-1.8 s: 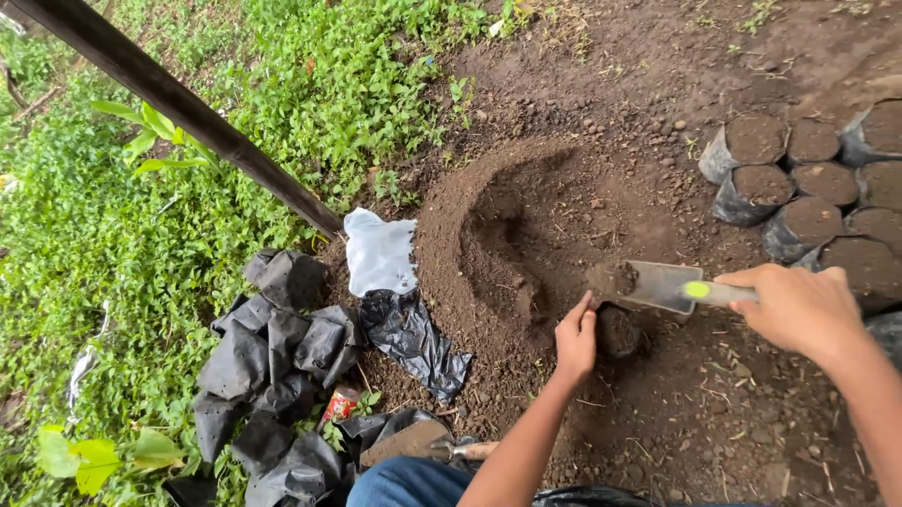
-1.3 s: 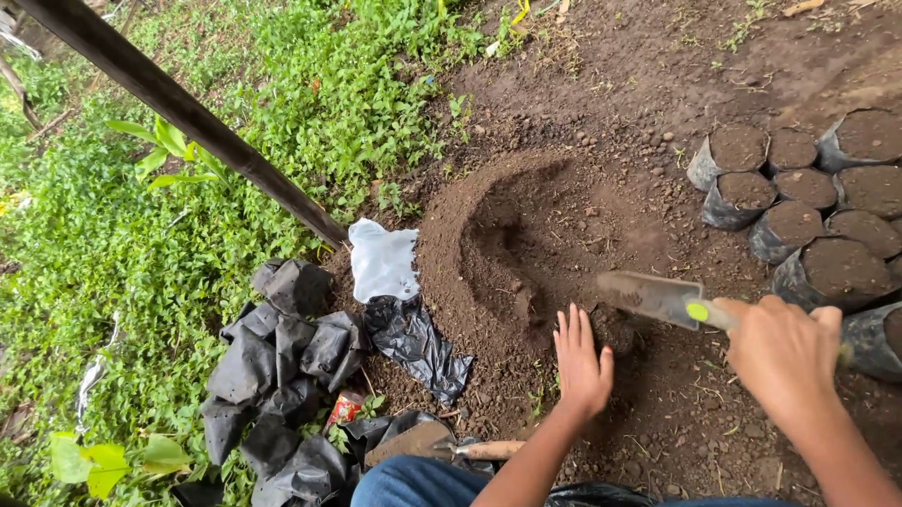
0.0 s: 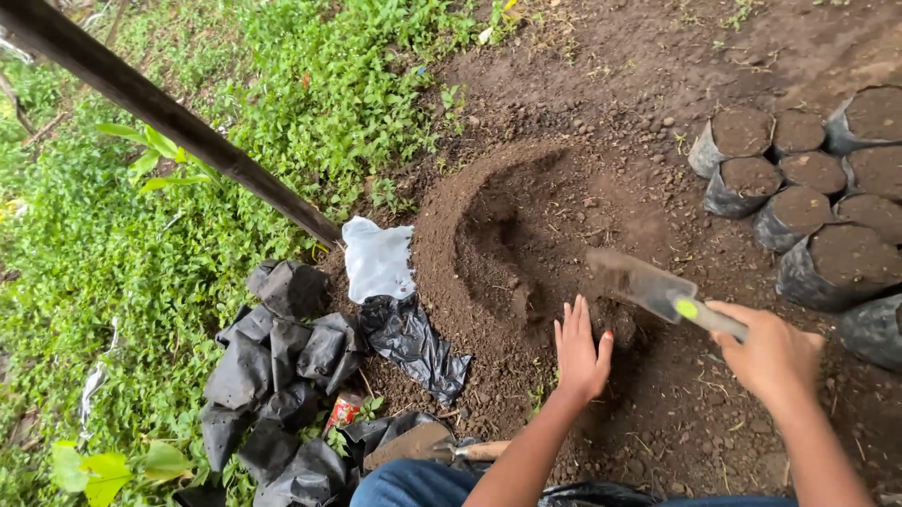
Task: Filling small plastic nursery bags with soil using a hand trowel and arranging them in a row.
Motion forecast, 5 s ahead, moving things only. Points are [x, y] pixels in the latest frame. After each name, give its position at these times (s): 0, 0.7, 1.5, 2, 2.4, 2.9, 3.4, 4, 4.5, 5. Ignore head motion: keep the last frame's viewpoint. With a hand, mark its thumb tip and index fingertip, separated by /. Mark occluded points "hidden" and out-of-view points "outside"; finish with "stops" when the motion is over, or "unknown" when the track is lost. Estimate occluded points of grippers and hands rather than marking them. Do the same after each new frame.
metal hand trowel with green-accented handle: [674, 301] [632, 287] [634, 287] [585, 261] [686, 300] [632, 268] [611, 258] [703, 317] [634, 292] [636, 292]
left hand: [605, 333]/[581, 301] [585, 312]/[574, 325] [574, 325]/[573, 311] [573, 329]/[569, 304] [607, 345]/[585, 308] [629, 348]/[621, 310] [595, 341]/[573, 304] [615, 351]/[599, 310] [665, 354]/[643, 314] [593, 323]/[593, 323]
right hand: [719, 336]/[715, 307] [636, 322]/[644, 336] [681, 305]/[690, 300] [626, 279]/[622, 262] [759, 325]/[748, 293] [675, 280]/[678, 272] [658, 279]/[655, 265] [766, 349]/[771, 322] [672, 322]/[662, 307] [650, 335]/[650, 350]

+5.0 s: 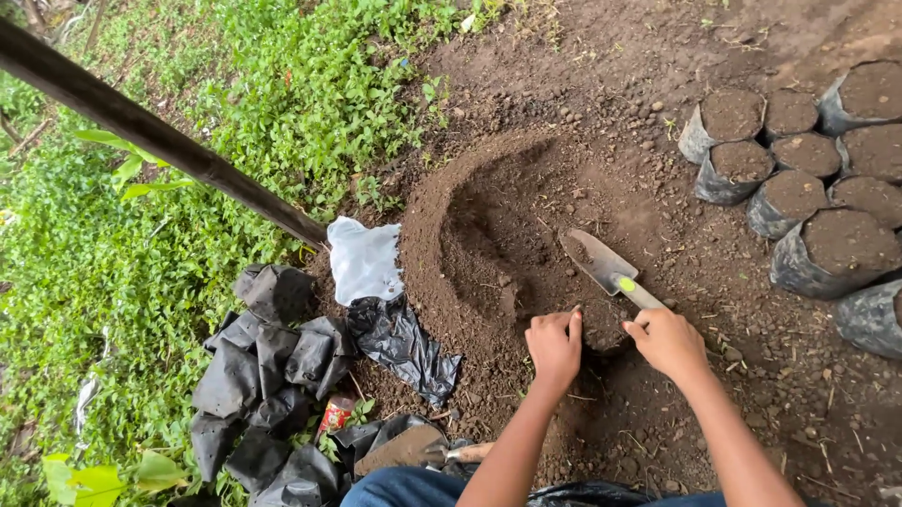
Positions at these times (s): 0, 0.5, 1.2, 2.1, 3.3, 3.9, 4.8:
metal hand trowel with green-accented handle: [620, 280] [615, 279] [568, 268] [672, 325] [614, 285] [621, 290] [621, 290]
small black nursery bag with soil: [603, 327] [613, 328] [605, 335] [605, 335] [605, 335] [604, 330] [690, 248]
left hand: [579, 314]/[579, 313] [610, 317]/[603, 298] [548, 334]/[532, 308] [598, 353]/[568, 319] [626, 366]/[626, 332] [574, 317]/[567, 330] [660, 226]/[650, 239]
right hand: [636, 324]/[637, 339] [648, 321]/[663, 307] [621, 283]/[609, 261] [754, 349]/[737, 316] [663, 315]/[652, 301] [638, 325]/[641, 341] [727, 255]/[715, 279]

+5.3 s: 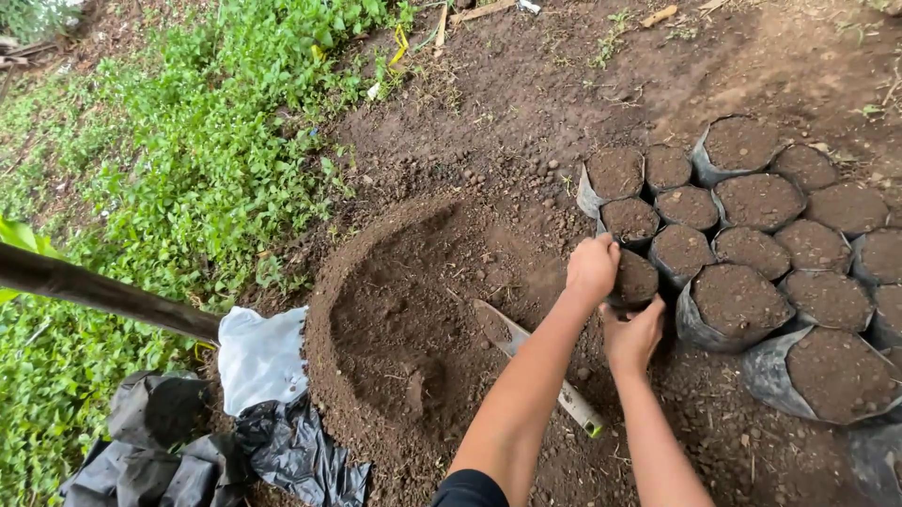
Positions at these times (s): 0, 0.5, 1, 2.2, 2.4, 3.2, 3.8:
small black nursery bag with soil: [631, 279] [622, 261] [625, 263] [614, 265] [615, 266] [613, 298] [613, 298]
left hand: [615, 242]/[612, 253] [586, 296]/[587, 269] [595, 296]/[595, 267] [579, 283]/[587, 253] [575, 286]/[579, 259] [582, 305]/[578, 272] [244, 504]/[207, 472]
right hand: [606, 308]/[651, 294] [607, 287]/[647, 277] [613, 307]/[654, 287] [607, 297]/[613, 301] [608, 291]/[619, 298] [610, 382]/[659, 351] [587, 416]/[625, 379]

